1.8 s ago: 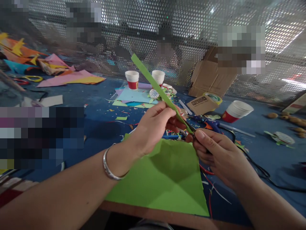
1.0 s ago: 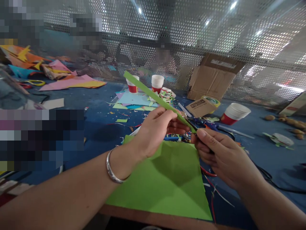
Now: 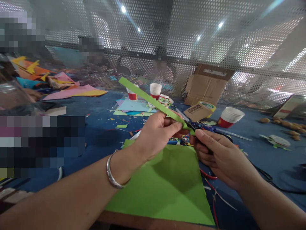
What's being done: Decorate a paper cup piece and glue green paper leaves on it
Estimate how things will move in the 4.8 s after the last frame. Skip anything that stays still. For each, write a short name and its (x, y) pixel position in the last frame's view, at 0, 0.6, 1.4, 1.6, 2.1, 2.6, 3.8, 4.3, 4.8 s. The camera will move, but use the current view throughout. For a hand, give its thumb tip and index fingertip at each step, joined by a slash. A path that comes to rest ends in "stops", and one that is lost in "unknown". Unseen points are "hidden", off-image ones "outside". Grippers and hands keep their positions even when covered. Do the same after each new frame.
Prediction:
long green paper strip: (157, 105) (160, 107) (159, 106) (163, 107) (159, 111) (160, 114) (147, 100) (151, 103) (153, 102)
small black thread snips: (192, 128) (194, 128) (194, 128) (194, 128) (192, 130) (192, 130) hidden hidden (154, 168)
left hand: (185, 124)/(184, 120) (188, 125)/(182, 117) (188, 121)/(187, 123) (186, 119)/(187, 122) (185, 125)/(186, 127) (185, 127)/(183, 127) (166, 111)/(164, 112) (168, 113)/(167, 114) (170, 114)/(170, 115)

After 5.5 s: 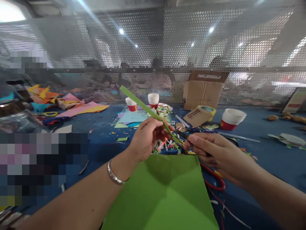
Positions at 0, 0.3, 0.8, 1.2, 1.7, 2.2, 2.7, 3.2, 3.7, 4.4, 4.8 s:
long green paper strip: (155, 115) (151, 114) (147, 113) (150, 114) (163, 127) (167, 130) (169, 129) (169, 130) (170, 132) stops
left hand: (164, 123)/(167, 125) (162, 122)/(165, 122) (161, 121)/(165, 123) (163, 123)/(168, 125) (178, 135)/(181, 138) (181, 136)/(185, 137) (178, 135)/(182, 130) (177, 134)/(178, 134) (178, 138)/(179, 138) (181, 143)/(180, 140) (181, 142)/(180, 139)
right hand: (188, 135)/(186, 150) (186, 137)/(184, 152) (185, 136)/(184, 152) (186, 135)/(184, 151) (186, 135)/(192, 150) (187, 135)/(188, 150) (186, 136)/(187, 151) (186, 135)/(187, 151) (186, 137)/(188, 153) stops

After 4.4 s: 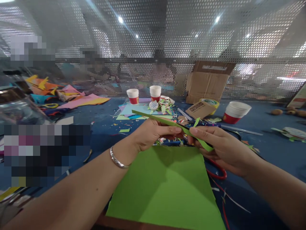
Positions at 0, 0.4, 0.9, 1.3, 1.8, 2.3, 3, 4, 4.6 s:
long green paper strip: (174, 124) (174, 124) (175, 123) (177, 124) (177, 125) (177, 125) (177, 126) (175, 120) (166, 117)
left hand: (185, 132)/(183, 130) (185, 132)/(183, 130) (179, 124)/(179, 126) (181, 127)/(179, 128) (184, 130)/(181, 130) (184, 129)/(182, 131) (185, 130)/(182, 130) (175, 116)/(177, 122) (165, 113)/(169, 113)
right hand: (189, 128)/(190, 145) (189, 127)/(191, 145) (190, 125)/(190, 143) (189, 126)/(189, 143) (188, 128)/(188, 143) (188, 128)/(188, 143) (189, 129)/(189, 144) (190, 125)/(188, 141) (187, 130)/(189, 137)

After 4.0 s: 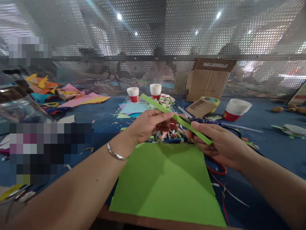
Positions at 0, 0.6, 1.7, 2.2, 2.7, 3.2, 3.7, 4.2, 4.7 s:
long green paper strip: (176, 118) (167, 114) (168, 117) (168, 117) (170, 118) (174, 119) (179, 119) (187, 120) (187, 118)
small black thread snips: (190, 123) (190, 125) hidden hidden (179, 135) (190, 120) (194, 121) (198, 119) (196, 117)
left hand: (175, 114)/(178, 120) (166, 110)/(170, 111) (161, 109)/(169, 111) (163, 109)/(171, 111) (164, 110)/(170, 111) (165, 110)/(171, 111) (169, 112)/(174, 114) (173, 114)/(179, 116) (181, 115)/(183, 121)

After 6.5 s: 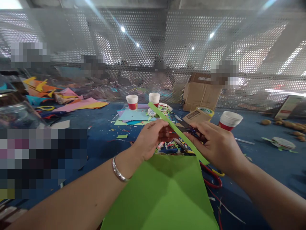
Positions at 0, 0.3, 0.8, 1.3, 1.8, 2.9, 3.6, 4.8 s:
long green paper strip: (178, 132) (188, 136) (192, 131) (193, 133) (189, 131) (182, 131) (175, 137) (187, 132)
left hand: (169, 122)/(172, 127) (178, 128)/(181, 134) (180, 130)/(186, 135) (179, 131)/(186, 136) (173, 127)/(179, 131) (170, 123)/(170, 123) (163, 119)/(165, 120) (172, 127)/(176, 131)
right hand: (187, 133)/(187, 128) (189, 135)/(186, 128) (186, 134)/(186, 129) (187, 135)/(185, 131) (187, 133)/(188, 130) (180, 135)/(181, 136) (182, 135)/(185, 133) (186, 135)/(186, 131)

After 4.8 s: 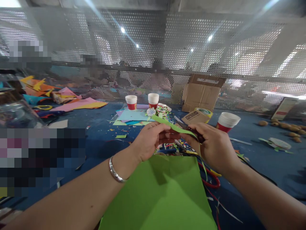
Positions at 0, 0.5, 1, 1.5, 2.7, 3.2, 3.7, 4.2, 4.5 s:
long green paper strip: (185, 132) (188, 131) (189, 129) (187, 128) (173, 132) (174, 135) (173, 136) (168, 132) (167, 132)
left hand: (171, 127)/(175, 131) (176, 128)/(181, 133) (174, 126)/(180, 131) (171, 125)/(177, 131) (168, 124)/(166, 124) (167, 118)/(164, 121) (164, 117)/(164, 121) (160, 115)/(162, 117) (161, 114)/(160, 117)

